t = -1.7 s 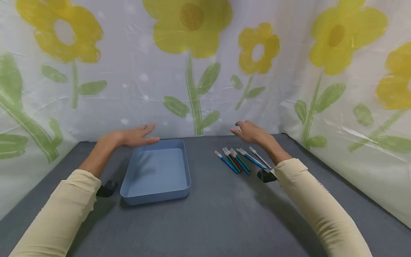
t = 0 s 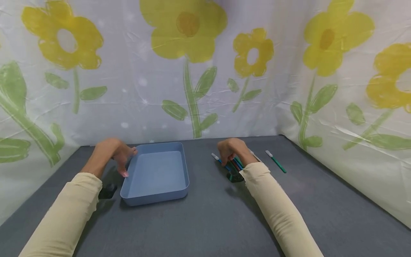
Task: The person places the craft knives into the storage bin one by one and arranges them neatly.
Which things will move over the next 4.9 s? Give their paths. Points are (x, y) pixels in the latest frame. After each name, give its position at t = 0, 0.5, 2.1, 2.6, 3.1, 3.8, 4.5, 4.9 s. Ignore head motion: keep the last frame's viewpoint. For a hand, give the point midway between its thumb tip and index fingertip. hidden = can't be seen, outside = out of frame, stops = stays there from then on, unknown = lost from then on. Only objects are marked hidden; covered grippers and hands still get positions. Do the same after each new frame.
blue craft knife: (222, 163) (219, 162) (185, 146) (172, 155) (154, 161) (139, 176) (132, 184) (132, 184)
right hand: (220, 164) (218, 162) (180, 148) (167, 157) (150, 163) (137, 177) (131, 182) (130, 182)

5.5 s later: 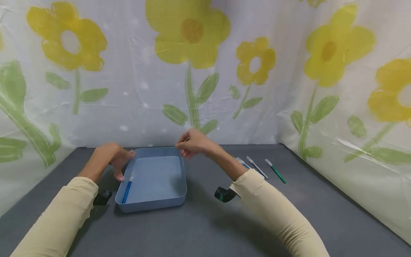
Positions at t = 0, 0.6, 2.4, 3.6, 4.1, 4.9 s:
green craft knife: (229, 169) (229, 169) (226, 164) (214, 157) (198, 159) (155, 176)
right hand: (174, 147) (223, 164) (221, 161) (208, 157) (192, 158) (150, 175)

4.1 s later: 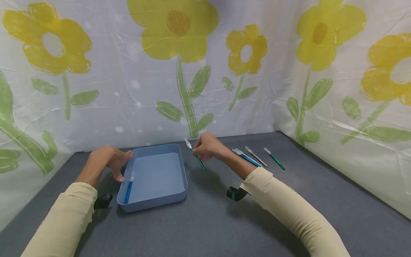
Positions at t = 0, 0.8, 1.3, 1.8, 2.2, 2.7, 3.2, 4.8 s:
green craft knife: (195, 154) (154, 175) (142, 185) (134, 189) stops
right hand: (189, 153) (148, 174) (137, 183) (130, 187) (128, 189) (140, 165) (184, 124) (225, 159)

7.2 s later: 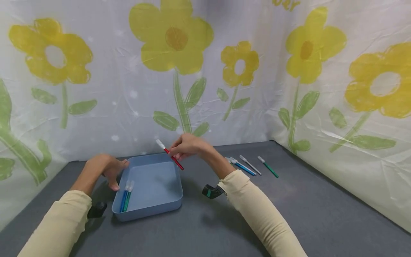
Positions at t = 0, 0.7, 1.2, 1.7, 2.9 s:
red craft knife: (170, 155) (148, 187) (138, 194) (132, 197) (131, 195)
right hand: (166, 154) (143, 187) (136, 199) (133, 199) (213, 142)

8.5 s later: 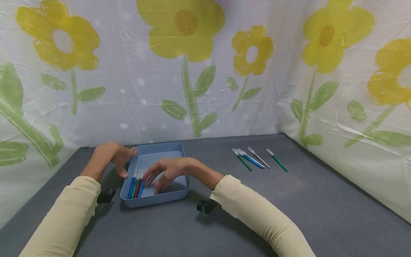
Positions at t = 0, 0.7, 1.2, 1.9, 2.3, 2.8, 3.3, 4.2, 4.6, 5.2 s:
green craft knife: (242, 160) (242, 160) (242, 160) (242, 160) (242, 160) (242, 160) (241, 160) (244, 147) (245, 144) (212, 142)
right hand: (147, 182) (199, 125) (231, 119) (240, 138) (238, 150) (236, 157) (236, 158) (238, 142) (237, 137) (205, 139)

